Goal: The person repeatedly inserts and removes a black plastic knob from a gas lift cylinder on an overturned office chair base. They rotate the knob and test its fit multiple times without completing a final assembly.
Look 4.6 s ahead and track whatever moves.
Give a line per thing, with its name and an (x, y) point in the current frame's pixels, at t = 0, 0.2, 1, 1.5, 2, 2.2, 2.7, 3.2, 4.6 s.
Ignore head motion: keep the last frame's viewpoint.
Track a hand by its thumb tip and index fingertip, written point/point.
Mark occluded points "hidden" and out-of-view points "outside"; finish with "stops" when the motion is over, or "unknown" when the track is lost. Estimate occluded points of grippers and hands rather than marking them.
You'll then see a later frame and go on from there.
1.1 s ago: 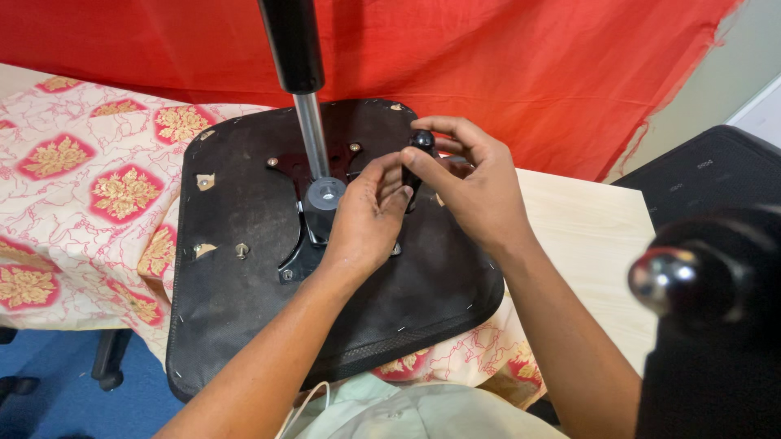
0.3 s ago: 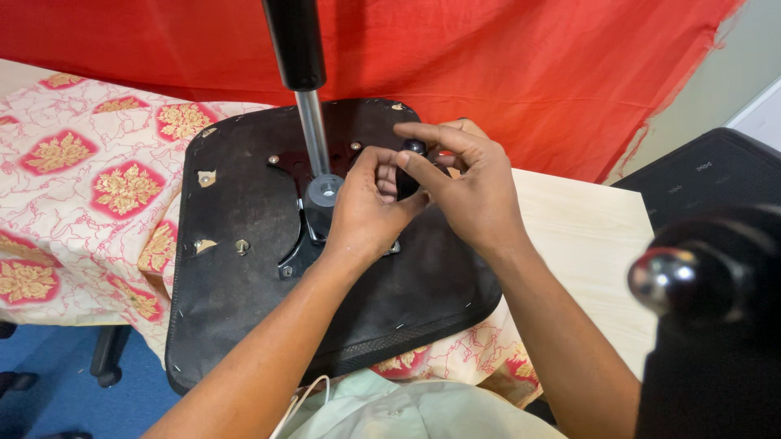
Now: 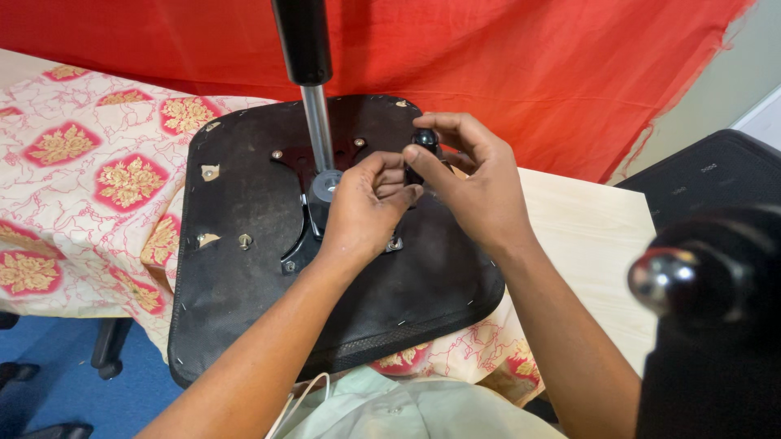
left hand: (421, 188)/(417, 166) (429, 197)/(403, 172) (420, 195)/(416, 173) (421, 194)/(405, 156) (420, 193)/(417, 167) (428, 193)/(402, 171) (419, 198)/(409, 176) (408, 192)/(397, 182) (422, 197)/(422, 175)
right hand: (412, 154)/(417, 123) (411, 160)/(409, 139) (432, 161)/(435, 129) (437, 148)/(439, 118) (431, 145)/(433, 125) (416, 162)/(422, 135) (427, 151)/(419, 132) (423, 143)/(411, 117) (419, 160)/(432, 125)

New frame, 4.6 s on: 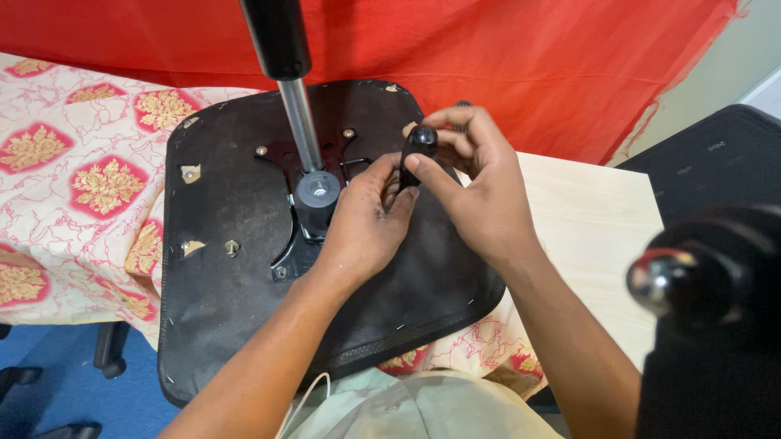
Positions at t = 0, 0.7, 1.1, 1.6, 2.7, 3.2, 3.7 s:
glossy black knob-shaped screwdriver handle: (415, 155) (408, 166) (414, 161) (420, 165) (404, 169) stops
left hand: (416, 195)/(416, 171) (417, 200)/(399, 180) (421, 198)/(402, 177) (425, 198)/(404, 177) (416, 202)/(397, 184) (420, 191)/(410, 166) (423, 194)/(396, 183)
right hand: (409, 159)/(423, 118) (403, 162)/(404, 125) (403, 159)/(406, 129) (411, 165)/(413, 127) (403, 174)/(403, 132) (404, 166)/(408, 112) (400, 168)/(413, 120)

